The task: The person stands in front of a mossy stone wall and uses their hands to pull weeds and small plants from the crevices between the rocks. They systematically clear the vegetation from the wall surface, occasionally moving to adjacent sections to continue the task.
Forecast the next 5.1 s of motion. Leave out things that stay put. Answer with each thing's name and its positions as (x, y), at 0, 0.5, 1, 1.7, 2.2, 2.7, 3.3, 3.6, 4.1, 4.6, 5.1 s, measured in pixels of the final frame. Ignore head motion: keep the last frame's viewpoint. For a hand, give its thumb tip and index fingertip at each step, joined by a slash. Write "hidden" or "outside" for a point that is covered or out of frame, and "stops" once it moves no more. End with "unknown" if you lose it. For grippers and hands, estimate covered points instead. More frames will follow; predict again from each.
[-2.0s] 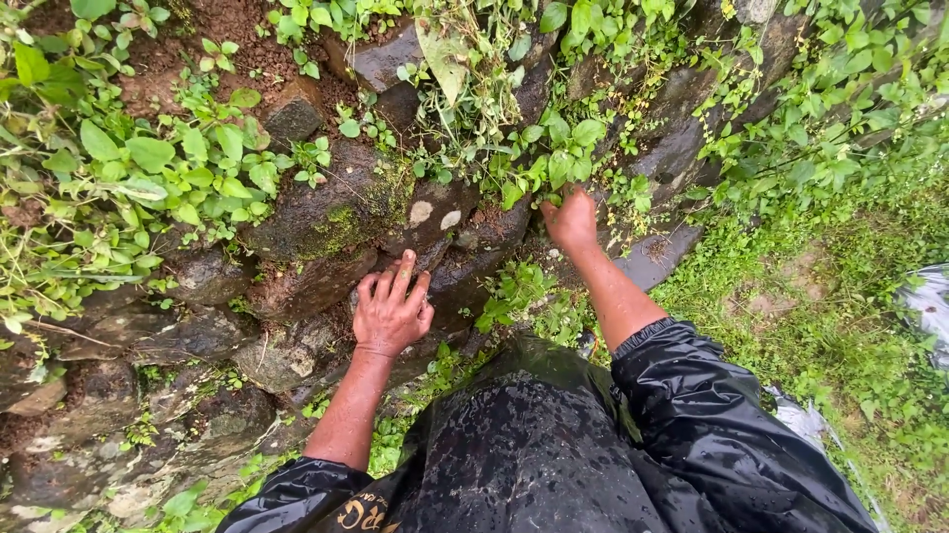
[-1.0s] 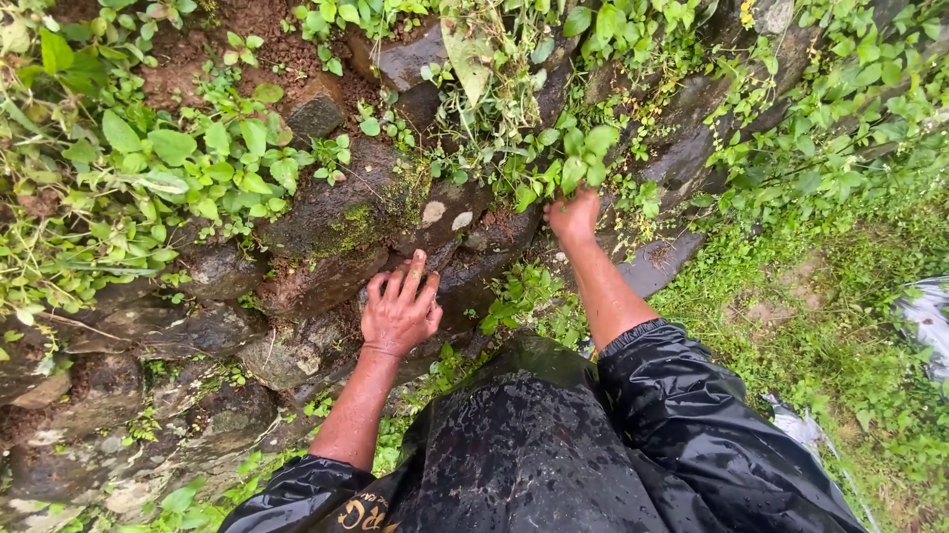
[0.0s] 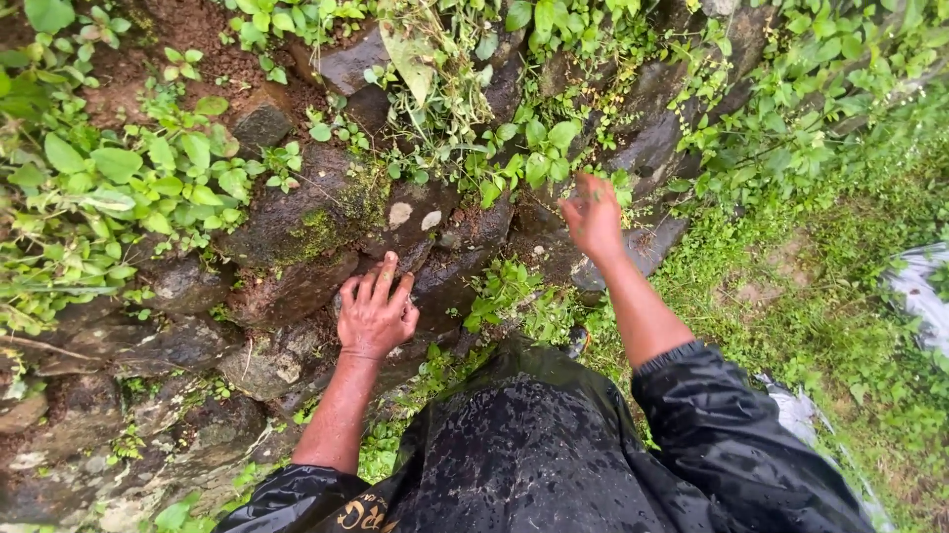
broad-leaved green weed: (546, 151) (565, 142) (621, 202) hidden hidden hidden hidden hidden hidden hidden hidden
small leafy green sprig: (494, 185) (494, 185) (494, 185) (494, 185) (484, 173) (565, 201) hidden hidden hidden hidden hidden
tangled pale weed clump: (442, 138) (442, 138) (442, 138) (442, 138) (442, 138) (442, 138) (442, 138) (445, 141) (578, 174) hidden hidden
thin green weed sprig: hidden hidden hidden hidden hidden hidden hidden hidden (467, 181) (467, 181) (478, 201)
left hand: (401, 298)/(407, 276) (404, 300)/(409, 278) (402, 302)/(411, 275) (437, 239)/(451, 204) (439, 243)/(446, 203) (439, 248)/(444, 209) stops
right hand: (564, 199)/(577, 175) (558, 172)/(545, 169) (610, 216)/(604, 207) (541, 213)/(564, 176) (494, 186)/(493, 185) (575, 214)/(570, 206) (403, 199)/(459, 180) (449, 177)/(466, 203) (627, 205)/(620, 209) (553, 198)/(572, 176) (480, 180)/(486, 169)

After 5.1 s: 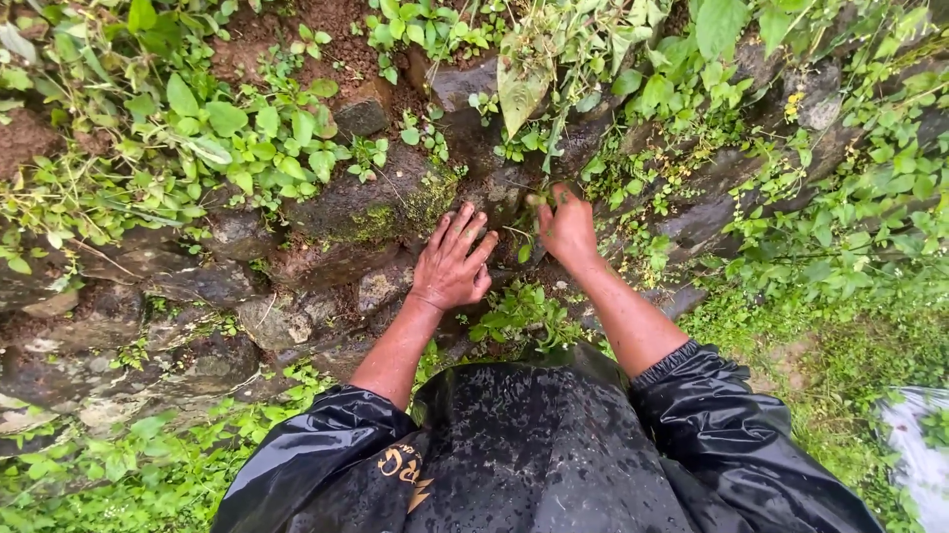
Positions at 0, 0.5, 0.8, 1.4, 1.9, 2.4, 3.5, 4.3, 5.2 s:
thin green weed sprig: (531, 225) (544, 210) (547, 211) (664, 358) hidden hidden hidden hidden hidden
brown root clump: hidden hidden hidden hidden (547, 195) (572, 214) hidden hidden hidden
right hand: (539, 206)/(548, 197) (535, 216)/(538, 234) (537, 220)/(540, 241) (663, 360)/(683, 362) (528, 201)/(547, 223) (602, 229)/(602, 254) (597, 172)/(595, 171) (634, 285)/(649, 282) (609, 154)/(599, 165)

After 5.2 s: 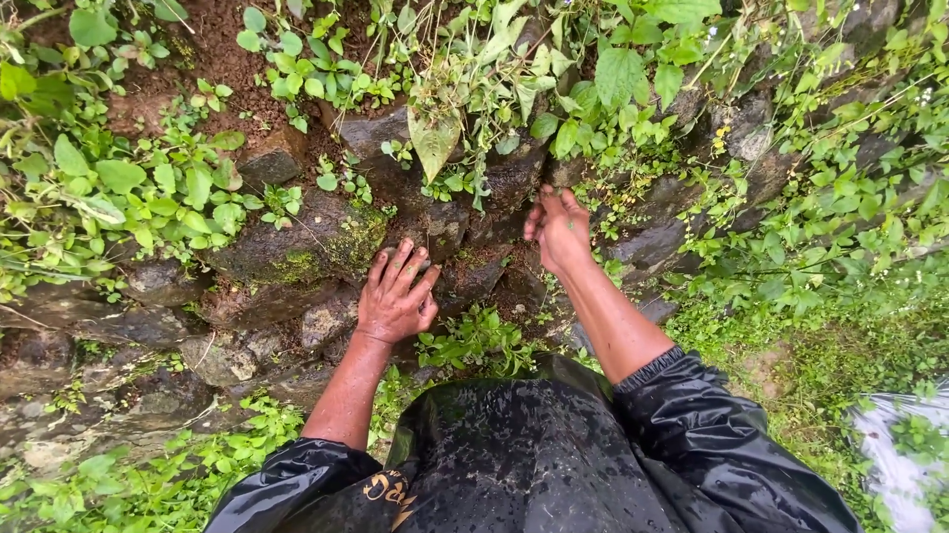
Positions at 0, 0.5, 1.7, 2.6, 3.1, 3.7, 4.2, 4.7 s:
small green weed tuft: (555, 192) (605, 270) hidden hidden hidden hidden hidden hidden
wilted weed stem: (477, 181) (477, 181) (477, 181) (453, 178) (587, 258) hidden hidden hidden
left hand: (426, 289)/(440, 266) (426, 291)/(440, 267) (428, 288)/(440, 265) (430, 289)/(437, 268) (433, 288)/(442, 267) (453, 252)/(467, 229) (465, 248)/(466, 224) (464, 246)/(468, 226)
right hand: (548, 186)/(539, 196) (597, 299)/(616, 307) (570, 222)/(565, 251) (454, 189)/(450, 188) (595, 303)/(597, 299) (489, 211)/(498, 183) (468, 204)/(477, 206) (583, 243)/(603, 239)

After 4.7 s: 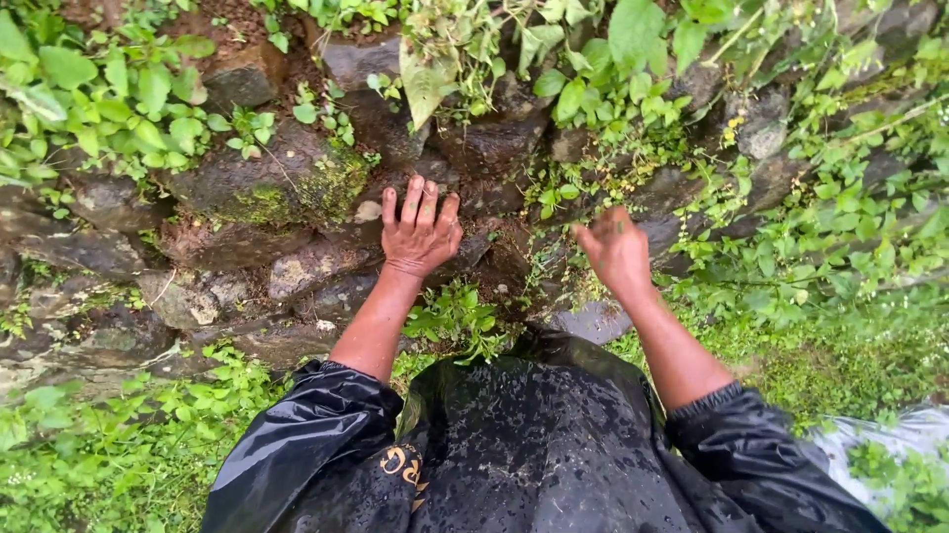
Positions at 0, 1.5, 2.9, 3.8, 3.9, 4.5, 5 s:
oval-leaved seedling: (566, 95) (566, 95) (566, 95) (575, 135) (592, 151) (641, 302) hidden
right hand: (574, 225)/(594, 224) (593, 73)/(661, 25) (605, 209)/(628, 185) (594, 150)/(572, 138) (601, 159)/(582, 151) (642, 321)/(649, 308) (615, 143)/(669, 77)

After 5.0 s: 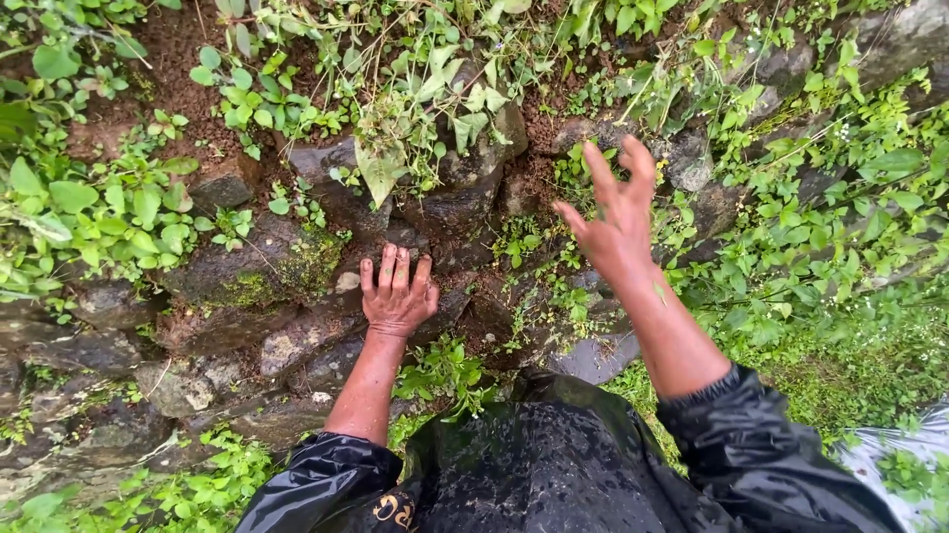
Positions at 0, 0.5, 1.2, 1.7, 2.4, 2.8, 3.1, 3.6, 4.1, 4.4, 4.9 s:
bushy small-leaved weed: (578, 172) (579, 175) (603, 329) hidden hidden hidden hidden hidden hidden hidden hidden
small weed with muddy roots: hidden hidden (607, 183) (607, 183) (598, 246) hidden hidden hidden hidden hidden hidden
small weed with long roots: hidden hidden hidden hidden hidden hidden (632, 208) (612, 223) hidden hidden hidden
thin weed with roots: hidden hidden hidden hidden hidden hidden hidden hidden hidden (596, 197) (589, 243)
right hand: (558, 197)/(587, 140) (573, 196)/(567, 185) (624, 353)/(626, 354) (592, 196)/(620, 175) (603, 274)/(598, 274) (608, 262)/(611, 249) (603, 219)/(626, 212) (611, 248)/(611, 251) (599, 275)/(608, 258) (567, 240)/(590, 199) (581, 257)/(586, 259)

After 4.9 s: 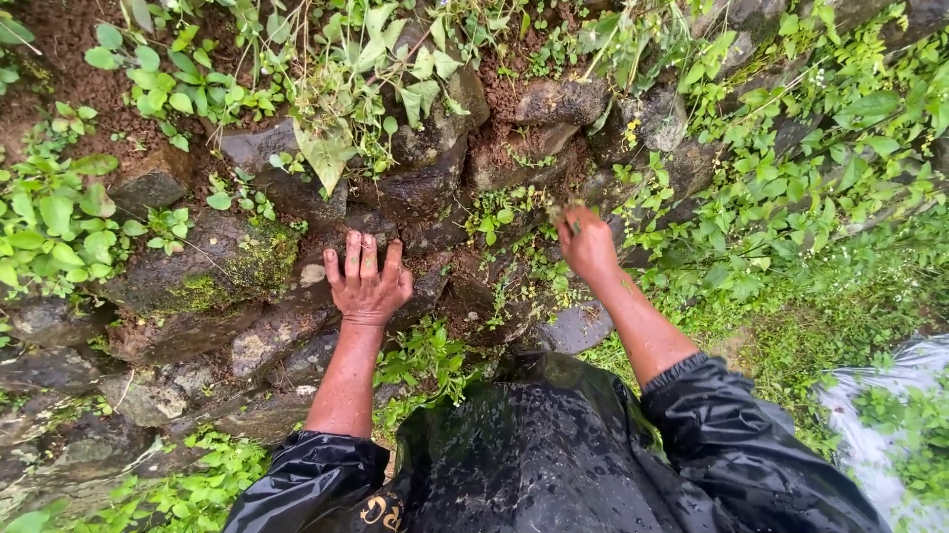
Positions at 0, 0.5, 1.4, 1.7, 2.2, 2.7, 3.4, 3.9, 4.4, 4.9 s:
small bright green seedling: (491, 219) (491, 219) (491, 219) (491, 219) (490, 223) (511, 231) hidden hidden hidden hidden
right hand: (556, 227)/(562, 228) (555, 234)/(581, 223) (567, 277)/(573, 282) (540, 256)/(546, 228) (494, 232)/(489, 234) (502, 231)/(507, 228) (507, 238)/(499, 238) (484, 217)/(498, 203) (501, 220)/(501, 217) (475, 203)/(513, 187)

